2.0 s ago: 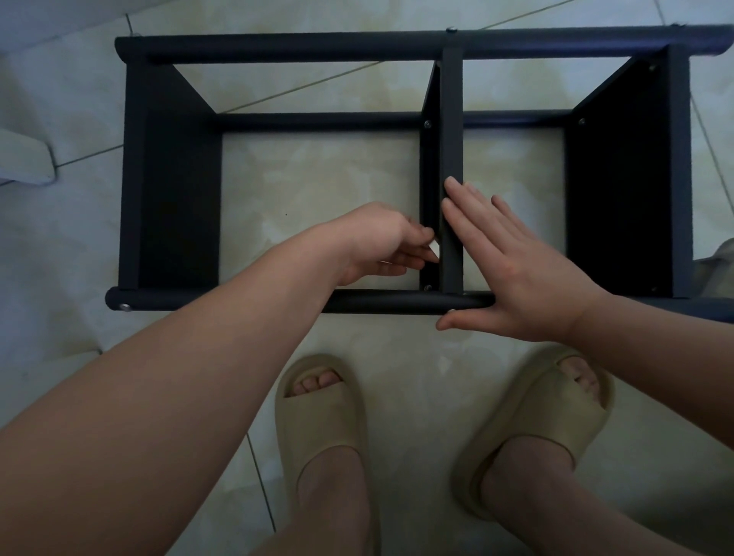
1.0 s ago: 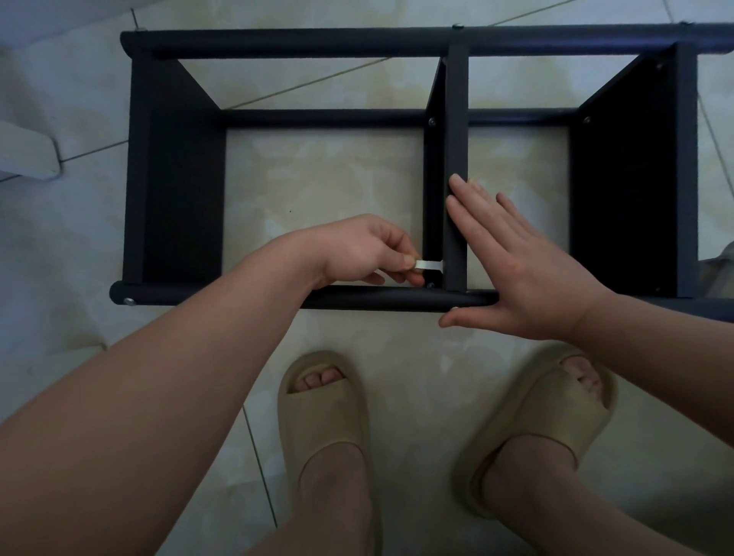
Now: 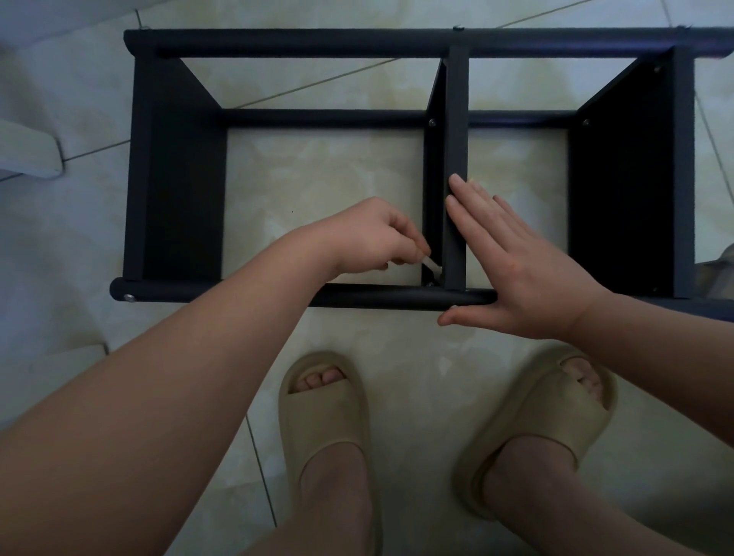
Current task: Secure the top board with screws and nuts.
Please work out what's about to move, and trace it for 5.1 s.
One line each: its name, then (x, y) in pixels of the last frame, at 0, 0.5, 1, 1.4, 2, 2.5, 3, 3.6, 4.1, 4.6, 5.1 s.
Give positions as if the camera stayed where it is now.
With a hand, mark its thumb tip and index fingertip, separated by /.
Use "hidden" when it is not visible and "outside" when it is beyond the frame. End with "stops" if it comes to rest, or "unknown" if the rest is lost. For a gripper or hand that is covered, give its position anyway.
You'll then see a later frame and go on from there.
small silver wrench: (429, 263) (436, 234) (434, 238) (433, 240) (429, 246) (424, 256) (426, 271) (425, 259) (430, 241) (433, 236) (435, 230)
left hand: (420, 255)/(429, 253) (433, 221)/(436, 224) (431, 221)/(434, 225) (434, 225)/(433, 238) (424, 234)/(422, 242) (412, 249)/(414, 258) (411, 271)/(412, 280) (413, 254)/(418, 251) (433, 231)/(429, 227) (431, 219)/(435, 231) (436, 213)/(436, 224)

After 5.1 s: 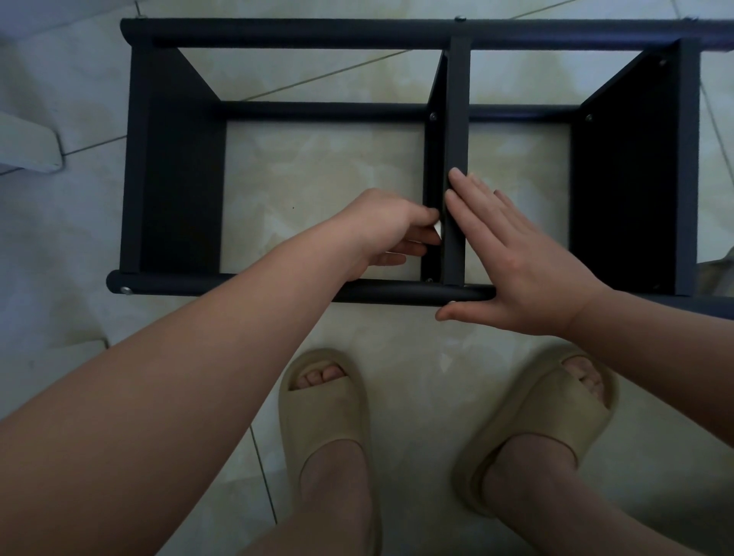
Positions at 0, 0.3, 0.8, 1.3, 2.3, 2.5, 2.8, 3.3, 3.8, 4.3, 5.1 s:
black metal shelf rack: (415, 169) (415, 169) (415, 169) (415, 169) (415, 169) (415, 169) (415, 169) (426, 189) (412, 176) (340, 292) (370, 374)
small silver wrench: (437, 227) (436, 234) (433, 241) (427, 248) (427, 269) (415, 266) (403, 159) (413, 15) outside (320, 285) (349, 458)
left hand: (439, 211)/(439, 221) (433, 218)/(439, 230) (424, 227)/(434, 237) (417, 238)/(424, 249) (415, 270)/(417, 279) (396, 266)/(403, 278) (378, 164)/(386, 179) (388, 8)/(386, 16) outside (258, 289)/(272, 298) (300, 465)/(310, 460)
right hand: (435, 305)/(451, 192) (436, 304)/(452, 191) (437, 304)/(453, 191) (435, 307)/(451, 191) (436, 308)/(451, 193) (438, 315)/(449, 192) (465, 208)/(486, 115) (499, 43)/(494, 26) (525, 11)/outside (530, 333)/(482, 283) outside/(474, 409)

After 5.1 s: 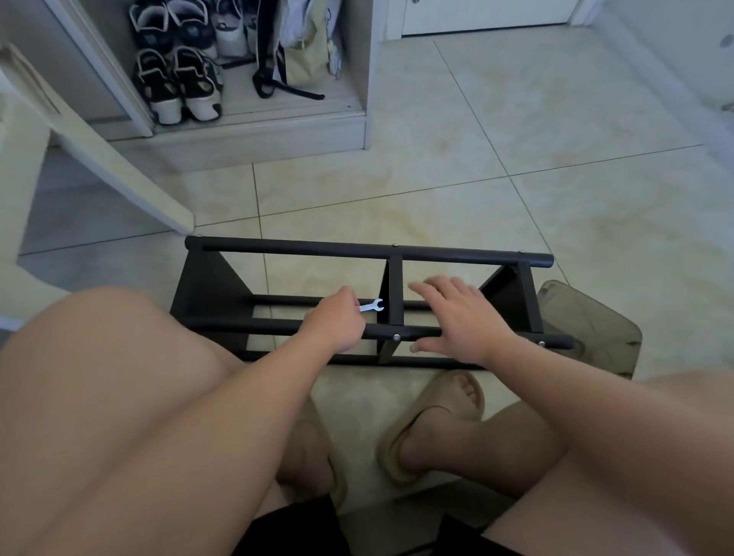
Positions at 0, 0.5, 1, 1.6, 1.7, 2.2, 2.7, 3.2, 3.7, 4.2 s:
small silver wrench: (368, 307) (372, 298) (372, 297) (386, 288) (385, 289) (387, 295) (385, 290) (386, 292) (385, 301) (380, 304)
left hand: (350, 308)/(353, 310) (356, 295)/(363, 304) (364, 293)/(371, 296) (386, 280)/(388, 285) (385, 278)/(388, 284) (384, 286)/(388, 290) (380, 278)/(383, 284) (383, 281)/(386, 287) (381, 291)/(383, 297) (374, 298)/(376, 304)
right hand: (408, 346)/(411, 283) (394, 332)/(399, 252) (389, 334)/(399, 257) stops

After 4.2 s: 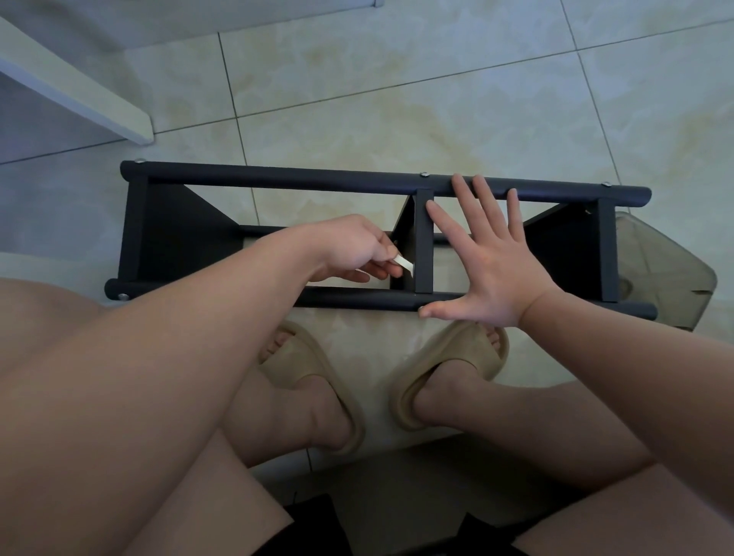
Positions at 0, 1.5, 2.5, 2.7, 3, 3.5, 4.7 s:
small silver wrench: (401, 261) (393, 270) (409, 241) (408, 245) (407, 248) (407, 254) (401, 275)
left hand: (392, 251)/(396, 262) (379, 266)/(386, 274) (405, 227)/(410, 232) (403, 228)/(406, 233) (400, 233)/(405, 239) (399, 240)/(405, 250) (390, 275)/(396, 283)

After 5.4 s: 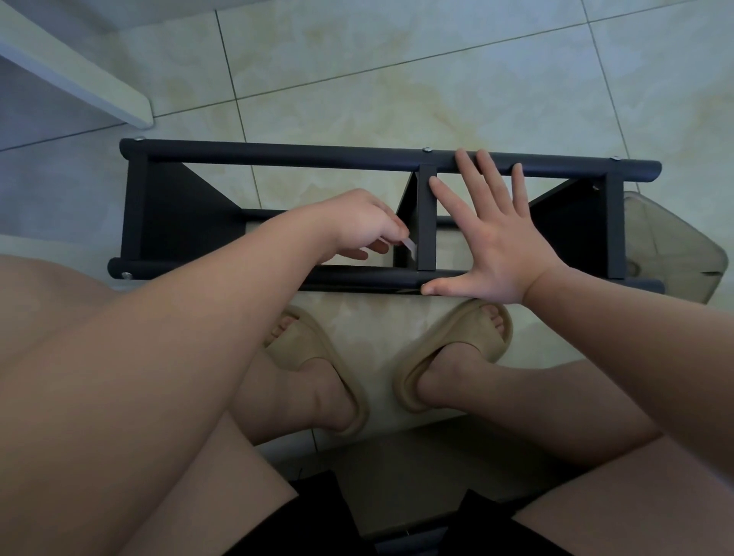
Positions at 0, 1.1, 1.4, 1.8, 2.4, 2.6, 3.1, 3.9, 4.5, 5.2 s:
black metal shelf rack: (389, 220) (389, 220) (389, 220) (389, 220) (389, 220) (389, 220) (389, 220) (398, 231) (383, 193) (374, 148)
small silver wrench: (408, 243) (410, 233) (408, 227) (408, 236) (403, 243) (402, 247) (404, 257) (390, 120) (381, 94) (379, 161)
left hand: (402, 236)/(405, 238) (403, 217)/(407, 225) (398, 218)/(407, 223) (396, 229)/(406, 235) (386, 236)/(398, 245) (387, 241)/(397, 251) (391, 259)/(401, 264) (350, 130)/(354, 139) (355, 106)/(364, 128) (354, 167)/(354, 170)
right hand: (418, 281)/(436, 178) (419, 283)/(435, 178) (420, 283)/(436, 178) (420, 283)/(436, 178) (419, 284)/(436, 179) (418, 283)/(434, 179) (418, 283)/(435, 180) (464, 193)/(455, 140) (462, 121)/(462, 122) (447, 197)/(451, 193)

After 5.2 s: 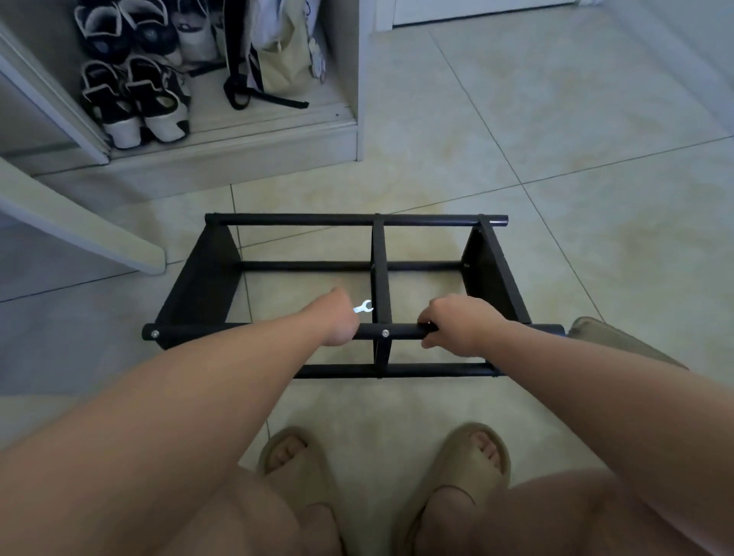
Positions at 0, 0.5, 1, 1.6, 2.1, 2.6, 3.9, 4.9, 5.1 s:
small silver wrench: (361, 308) (374, 341) (353, 331) (379, 342) (376, 321) (379, 324) (380, 336) (376, 352) (376, 352)
left hand: (340, 315)/(340, 316) (352, 346)/(352, 357) (340, 328)/(344, 334) (371, 341)/(374, 339) (372, 318)/(377, 321) (380, 318)/(382, 324) (378, 330)/(382, 336) (367, 354)/(369, 359) (369, 356)/(369, 358)
right hand: (423, 338)/(427, 333) (427, 377)/(428, 357) (382, 376)/(381, 303) (381, 372)/(387, 304) stops

